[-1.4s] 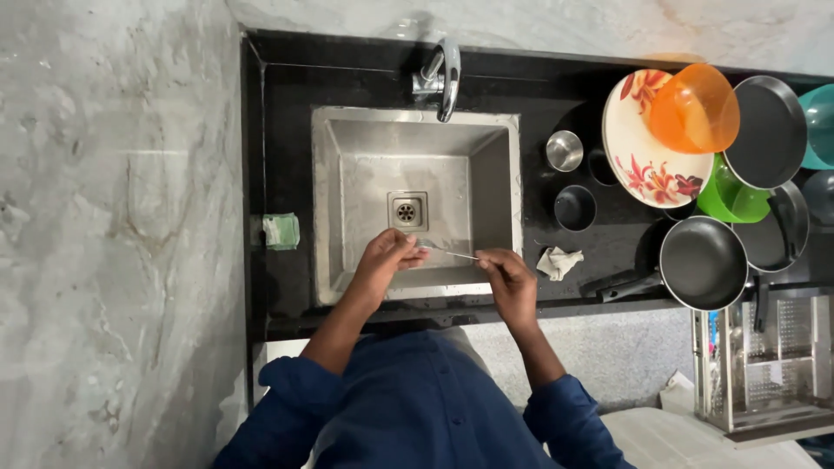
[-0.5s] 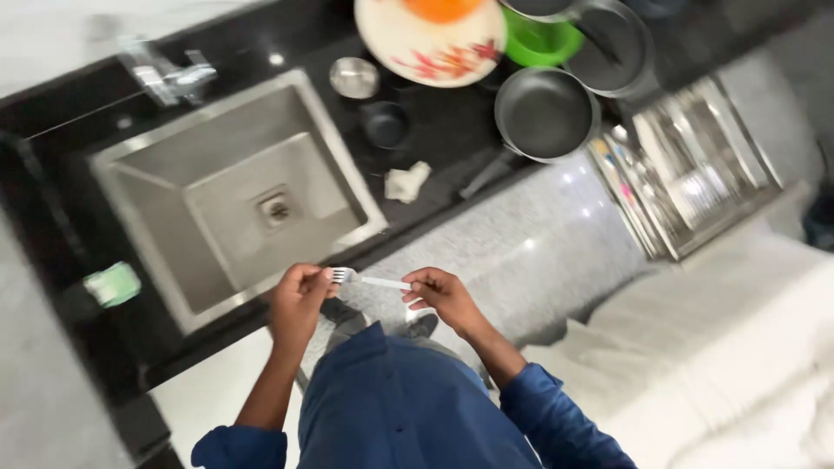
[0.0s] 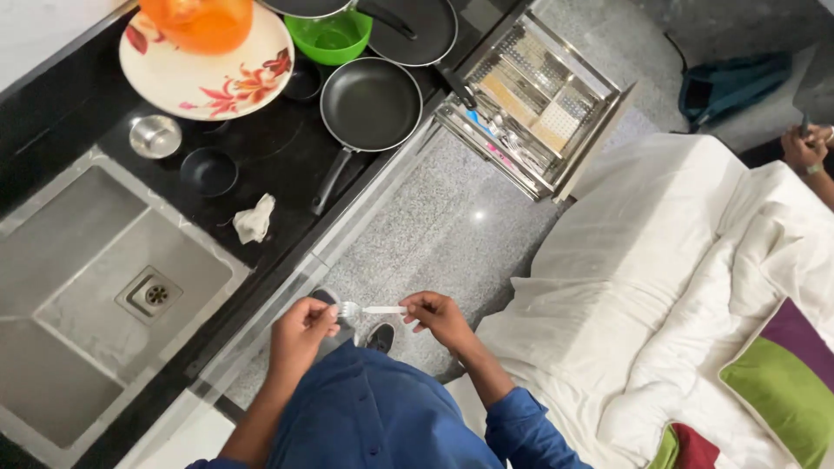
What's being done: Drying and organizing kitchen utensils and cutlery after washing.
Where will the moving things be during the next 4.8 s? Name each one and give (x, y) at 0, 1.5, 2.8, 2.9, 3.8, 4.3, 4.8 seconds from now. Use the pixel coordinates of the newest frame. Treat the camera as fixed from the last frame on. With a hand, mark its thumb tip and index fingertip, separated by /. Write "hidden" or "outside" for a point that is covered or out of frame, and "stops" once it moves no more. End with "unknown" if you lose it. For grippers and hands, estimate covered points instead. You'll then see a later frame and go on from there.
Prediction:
metal fork: (371, 310) (508, 169) (499, 132) (495, 132) hidden hidden hidden
white wiping cloth: (254, 220) (254, 220) (254, 220) (254, 220) (254, 220) (254, 220) (256, 265)
left hand: (333, 311)/(330, 313) (474, 161)/(477, 156) (498, 109)/(496, 118) (497, 107)/(496, 116) (460, 133)/(460, 137) (409, 188)/(405, 185) (287, 252)/(271, 240)
right hand: (411, 308)/(403, 305) (525, 178)/(520, 182) (505, 128)/(502, 127) (503, 130)/(500, 129) (557, 127)/(556, 133) (473, 127)/(475, 130) (396, 202)/(393, 198)

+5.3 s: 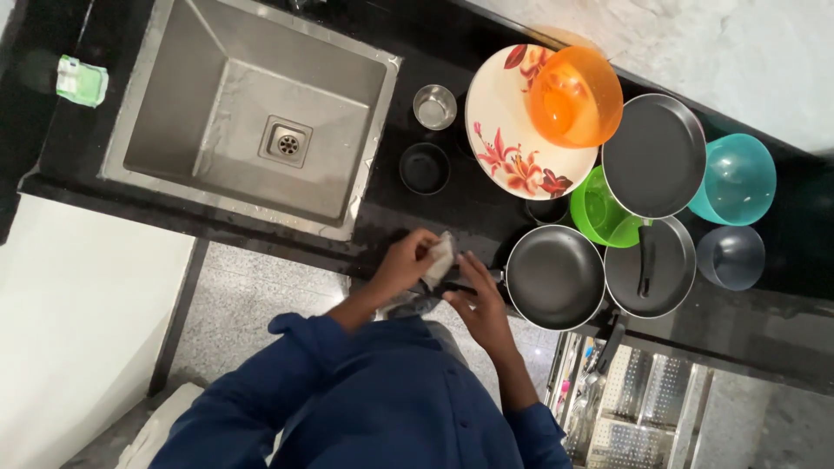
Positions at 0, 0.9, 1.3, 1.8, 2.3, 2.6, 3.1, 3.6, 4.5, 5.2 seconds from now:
white wiping cloth: (439, 258) (466, 281) (456, 263) (404, 274) (424, 270) (355, 247) (350, 221) (348, 212) (352, 197) (359, 236)
small black bowl: (425, 168) (440, 171) (411, 212) (338, 213) (301, 253) (280, 238) (257, 185) (236, 162) (249, 169) (259, 156)
left hand: (438, 254)/(437, 241) (430, 202)/(424, 187) (380, 236)/(383, 216) (303, 231)/(337, 185) (265, 251)/(306, 228) (244, 225)/(291, 215) (230, 162)/(275, 159) (206, 137)/(266, 142) (238, 134)/(276, 156) (234, 128)/(274, 148)
right hand: (447, 294)/(458, 260) (500, 262)/(484, 268) (427, 234)/(437, 230) (369, 240)/(370, 227) (381, 267)/(391, 256) (279, 248)/(253, 223) (233, 179)/(205, 139) (222, 153)/(188, 125) (219, 144)/(191, 124) (248, 181)/(226, 163)

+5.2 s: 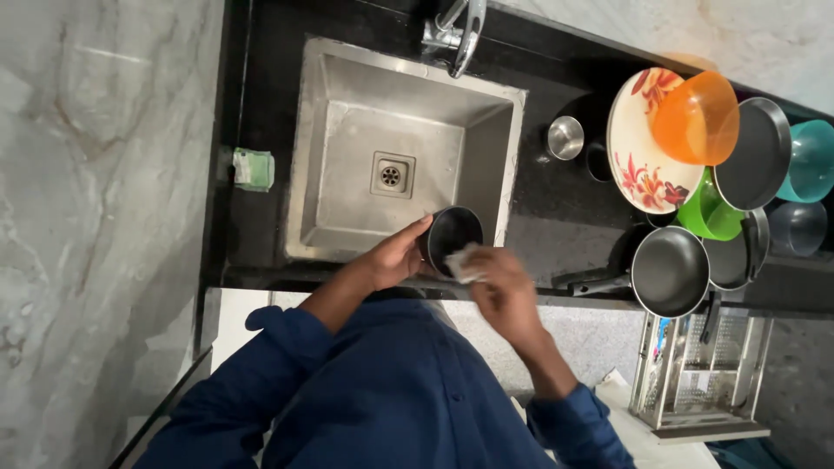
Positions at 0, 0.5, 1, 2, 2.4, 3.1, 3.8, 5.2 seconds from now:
white wiping cloth: (465, 263) (488, 263) (466, 235) (461, 251) (453, 239) (487, 240) (461, 237) (457, 218)
small black bowl: (453, 241) (463, 242) (457, 251) (457, 222) (457, 223) (452, 236) (441, 234) (449, 242)
left hand: (425, 216)/(455, 227) (436, 221)/(453, 206) (455, 249)/(454, 248) (444, 236)/(455, 226) (443, 243)/(451, 236) (443, 234)/(455, 220) (435, 232)/(445, 216) (454, 252)/(458, 221)
right hand: (478, 280)/(466, 269) (479, 267)/(479, 250) (483, 262)/(470, 244) (472, 274)/(464, 253) (469, 264)/(466, 236) (497, 270)/(492, 237) (471, 266)/(462, 244) (479, 245)/(468, 229)

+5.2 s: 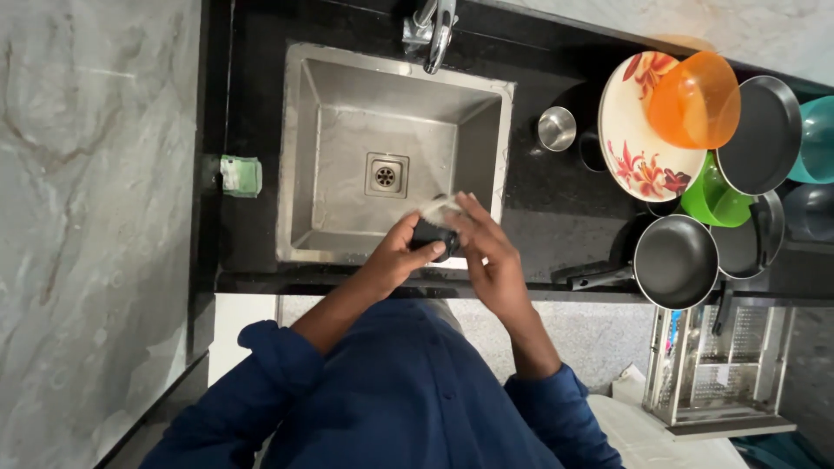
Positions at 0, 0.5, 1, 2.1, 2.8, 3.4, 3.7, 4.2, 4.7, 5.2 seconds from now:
white wiping cloth: (440, 211) (482, 247) (448, 223) (509, 243) (446, 273) (467, 230) (462, 227) (467, 244) (529, 221) (555, 237)
small black bowl: (435, 236) (455, 223) (433, 222) (450, 248) (453, 251) (447, 264) (438, 253) (437, 263) (417, 237) (465, 253)
left hand: (440, 245)/(444, 215) (444, 244)/(446, 210) (415, 210)/(419, 186) (443, 288)/(440, 206) (437, 298)/(444, 217) (434, 256)/(449, 213) (427, 237)/(436, 224) (428, 240)/(416, 228) (400, 240)/(394, 215) (446, 261)/(444, 224)
right hand: (463, 237)/(452, 222) (489, 235)/(483, 208) (464, 250)/(457, 228) (506, 264)/(518, 240) (449, 274)/(442, 250) (498, 257)/(472, 238) (481, 247)/(466, 224) (481, 250)/(467, 235) (538, 231)/(545, 220) (486, 281)/(499, 243)

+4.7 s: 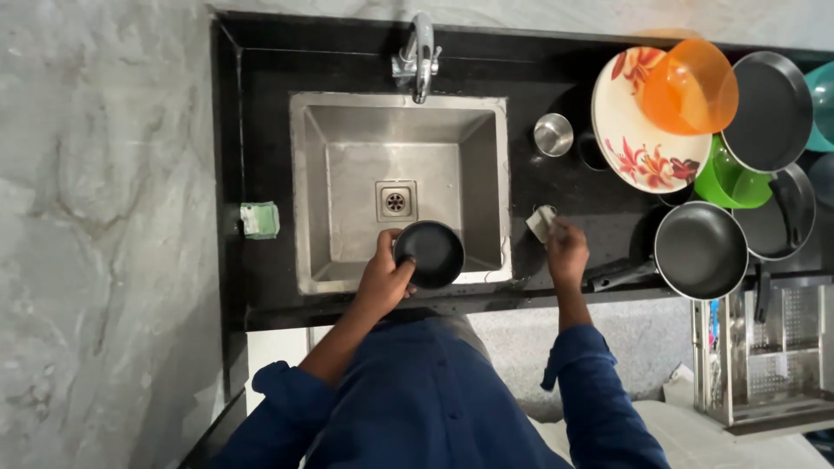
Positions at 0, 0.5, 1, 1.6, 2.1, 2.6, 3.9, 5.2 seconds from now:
white wiping cloth: (542, 223) (566, 241) stops
small black bowl: (429, 255) (476, 264) (570, 330) (674, 437) (742, 447) (760, 406) (736, 285) hidden
left hand: (412, 260)/(403, 237) (460, 275)/(453, 239) (546, 325)/(555, 294) (670, 414)/(679, 398) (747, 432)/(761, 421) (774, 403)/(788, 386) (758, 343)/(752, 336) (744, 348)/(737, 342)
right hand: (553, 232)/(558, 220) (501, 289)/(509, 251) (594, 356)/(597, 326) (686, 462)/(686, 436) outside/(739, 452) (776, 435)/(777, 422) (746, 298)/(746, 290) (785, 305)/(787, 304)

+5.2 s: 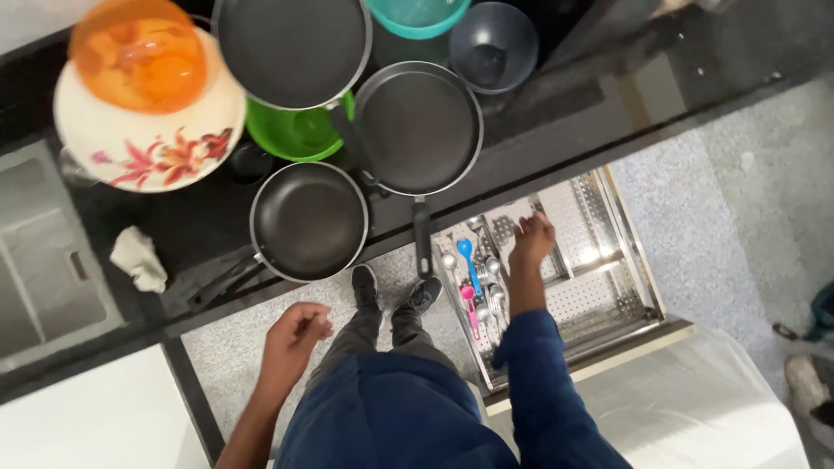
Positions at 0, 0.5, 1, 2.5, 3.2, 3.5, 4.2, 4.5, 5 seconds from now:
white wiping cloth: (138, 259) (138, 259) (138, 259) (138, 259) (160, 252) outside outside outside outside
small black bowl: (249, 163) (249, 163) (249, 163) (158, 354) (68, 326) (51, 314) (55, 322) (64, 333) (39, 331)
left hand: (324, 318)/(326, 312) (310, 291)/(310, 286) (231, 306)/(236, 304) (113, 389)/(136, 337) (9, 375)/outside outside outside (2, 381)/outside outside
right hand: (533, 217)/(537, 216) (353, 298)/(346, 292) (292, 280)/(296, 261) (136, 409)/(122, 405) (170, 285)/(158, 258) (0, 325)/outside outside outside outside

